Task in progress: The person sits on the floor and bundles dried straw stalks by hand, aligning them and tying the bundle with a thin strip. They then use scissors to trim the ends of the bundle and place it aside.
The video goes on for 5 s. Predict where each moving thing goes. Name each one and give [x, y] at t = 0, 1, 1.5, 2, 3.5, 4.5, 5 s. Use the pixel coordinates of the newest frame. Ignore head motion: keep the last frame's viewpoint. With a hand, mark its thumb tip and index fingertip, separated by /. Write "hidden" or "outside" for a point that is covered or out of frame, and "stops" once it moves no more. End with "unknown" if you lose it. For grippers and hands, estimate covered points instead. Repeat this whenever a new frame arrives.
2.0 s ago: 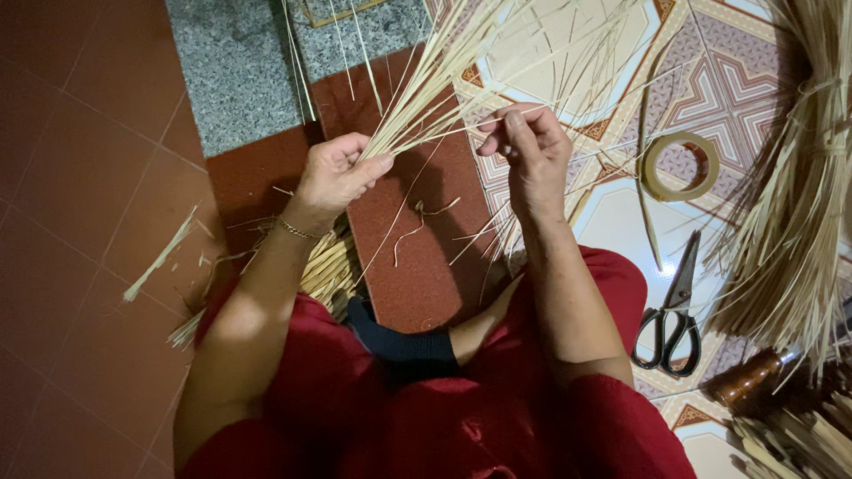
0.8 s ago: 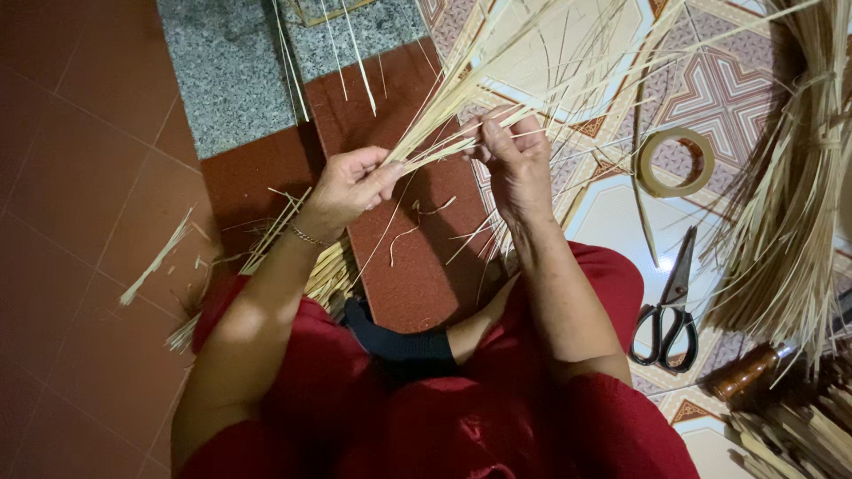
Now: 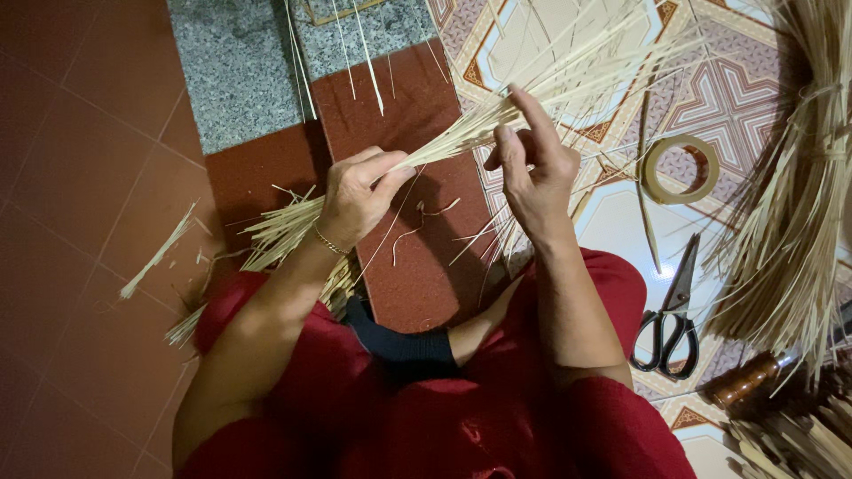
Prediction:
small bundle of pale straw stalks: [446, 142] [441, 115] [458, 130] [473, 149] [426, 129] [348, 136] [165, 107]
single thin straw stalk: hidden hidden hidden hidden hidden [713, 145] [641, 140]
left hand: [409, 170]/[409, 157] [390, 161]/[396, 177] [397, 168]/[399, 166] [412, 177]/[412, 168] [363, 170]/[369, 176] [302, 190]/[300, 177] [185, 164]/[186, 167]
right hand: [500, 124]/[516, 84] [490, 149]/[489, 160] [594, 107]/[610, 83] [536, 117]/[527, 107] [711, 99]/[713, 81] [807, 158]/[792, 151] [795, 147]/[778, 142]

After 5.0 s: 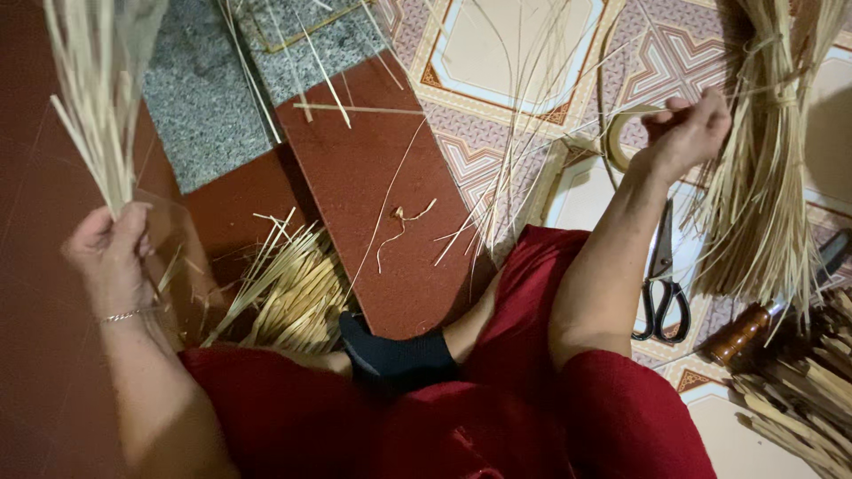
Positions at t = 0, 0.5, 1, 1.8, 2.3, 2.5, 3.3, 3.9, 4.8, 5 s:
small bundle of pale straw stalks: [109, 153] [135, 146] [236, 121] [334, 137] [350, 148] [350, 149] [346, 147] [285, 127] [299, 137] [323, 127]
single thin straw stalk: [586, 117] [598, 148] [580, 247] [527, 84] [501, 110] [501, 114] [488, 112] [600, 126] [476, 132] [457, 146]
left hand: [139, 207]/[141, 210] [161, 200]/[159, 192] [225, 189]/[226, 176] [286, 201]/[293, 189] [292, 206]/[299, 196] [294, 208]/[302, 199] [299, 206]/[306, 195] [244, 200]/[245, 191] [275, 202]/[279, 192] [310, 195]/[316, 197]
right hand: [724, 102]/[708, 99] [790, 122]/[784, 111] [850, 149]/[821, 156] [600, 102]/[609, 84] [595, 80]/[571, 91] [585, 77]/[568, 83] [542, 90]/[526, 89] [755, 102]/[726, 92] [547, 77]/[539, 78] [537, 78]/[527, 78]

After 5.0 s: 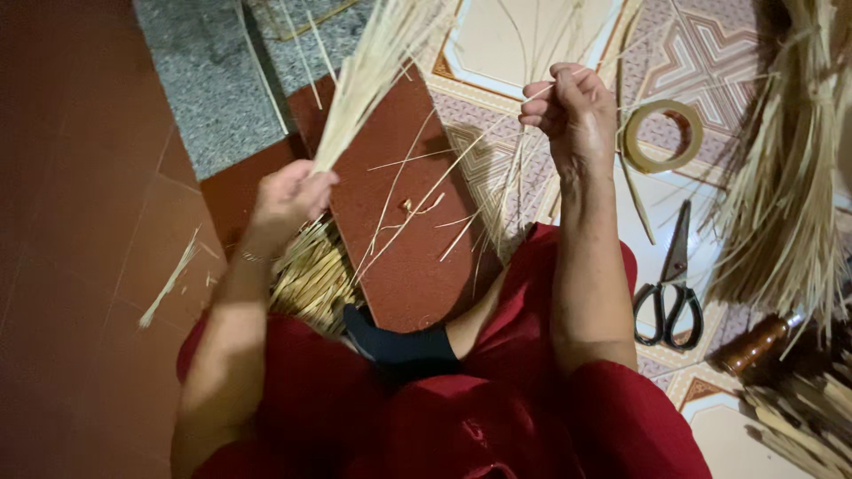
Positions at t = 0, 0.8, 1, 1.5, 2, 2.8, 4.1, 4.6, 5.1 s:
small bundle of pale straw stalks: [346, 113] [356, 128] [385, 124] [417, 116] [417, 136] [401, 138] [414, 108] [357, 106] [374, 115]
single thin straw stalk: [479, 137] [480, 135] [472, 127] [484, 119] hidden hidden hidden hidden hidden
left hand: [330, 180]/[335, 182] [356, 141]/[373, 149] [375, 155]/[388, 161] [379, 175]/[392, 179] [364, 194]/[376, 197] [350, 192]/[361, 188] [387, 160]/[395, 160] [371, 123]/[385, 118] [391, 154]/[381, 136]
right hand: [566, 69]/[556, 69] [565, 77]/[557, 76] [543, 75]/[539, 67] [547, 73]/[533, 66] [649, 51]/[636, 31] [652, 60]/[608, 78] [590, 51]/[549, 73] [388, 220]/[388, 156] [394, 202]/[393, 189]

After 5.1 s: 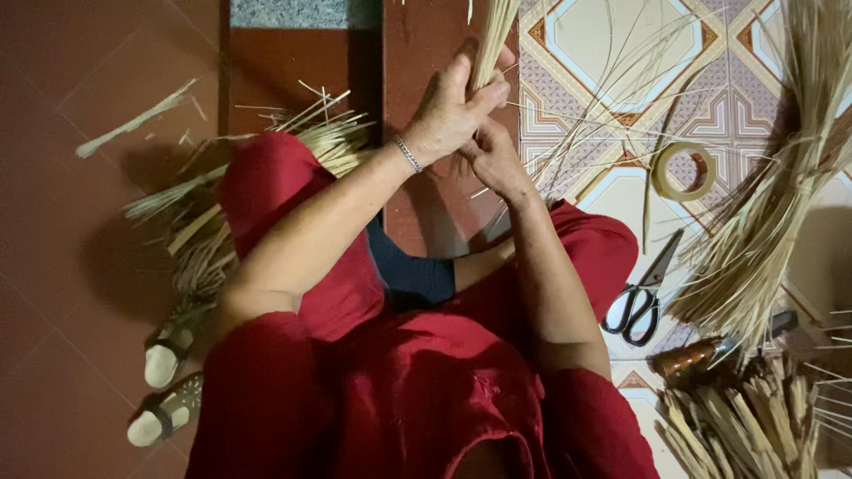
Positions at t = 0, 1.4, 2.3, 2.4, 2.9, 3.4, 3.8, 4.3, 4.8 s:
small bundle of pale straw stalks: [493, 40] [330, 83] [337, 69] [338, 81] [354, 75] [397, 51] [353, 117] [353, 101] [367, 93]
left hand: [504, 84]/[505, 61] [397, 104]/[444, 75] [405, 112]/[438, 86] [398, 119]/[434, 95] [404, 132]/[435, 111] [373, 94]/[412, 67] [365, 87]/[400, 75] [391, 105]/[442, 67] [390, 109]/[445, 80]
right hand: [454, 140]/[455, 127] [412, 161]/[415, 112] [418, 117]/[431, 84] [405, 135]/[418, 100] [412, 143]/[420, 112] [447, 104]/[465, 118] [439, 137]/[455, 108] [426, 90]/[439, 41] [423, 89]/[435, 54]

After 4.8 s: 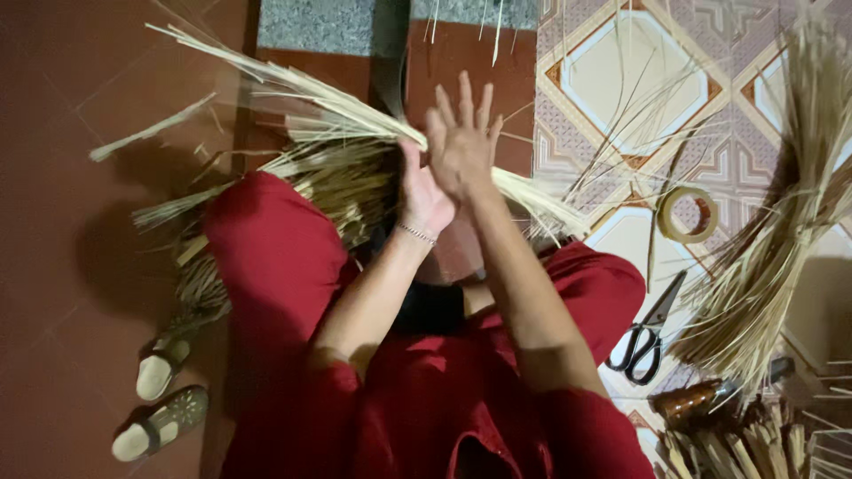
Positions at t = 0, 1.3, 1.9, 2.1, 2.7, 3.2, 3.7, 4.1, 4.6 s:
small bundle of pale straw stalks: [373, 122] [335, 143] [317, 135] [379, 104] [341, 132] [303, 123] [303, 121] [302, 124] [306, 109]
left hand: [394, 139]/[445, 118] [362, 142]/[399, 120] [344, 118]/[372, 132] [375, 116]/[395, 105] [416, 144]/[454, 139] [417, 146]/[455, 129] [394, 147]/[436, 130] [390, 148]/[435, 135] [388, 151]/[436, 139]
right hand: [426, 124]/[438, 95] [382, 151]/[384, 123] [441, 192]/[452, 142] [447, 184]/[458, 183] [429, 179]/[434, 177] [426, 159]/[436, 118] [418, 157]/[425, 126] [408, 178]/[418, 146] [407, 175]/[413, 148]

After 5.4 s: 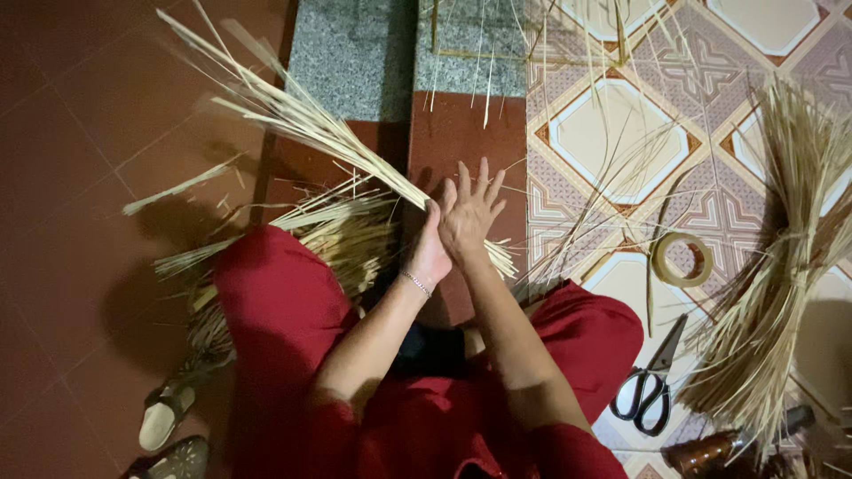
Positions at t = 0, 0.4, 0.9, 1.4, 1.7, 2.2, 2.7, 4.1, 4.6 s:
small bundle of pale straw stalks: [346, 146] [336, 143] [361, 133] [401, 132] [414, 138] [417, 142] [423, 144] [444, 150] [369, 149]
left hand: [428, 203]/[457, 193] [385, 170]/[407, 184] [430, 183]/[444, 182] [454, 196]/[460, 197] [420, 178]/[419, 154] [365, 163]/[372, 181] [354, 162]/[363, 160] [416, 227]/[402, 174] [407, 173]/[426, 186]
right hand: [446, 185]/[462, 166] [535, 194]/[500, 190] [494, 208]/[484, 197] [456, 231]/[454, 245] [463, 233]/[458, 251] [468, 236]/[463, 253] [467, 240]/[462, 254] [476, 231]/[466, 246] [481, 229]/[462, 231]

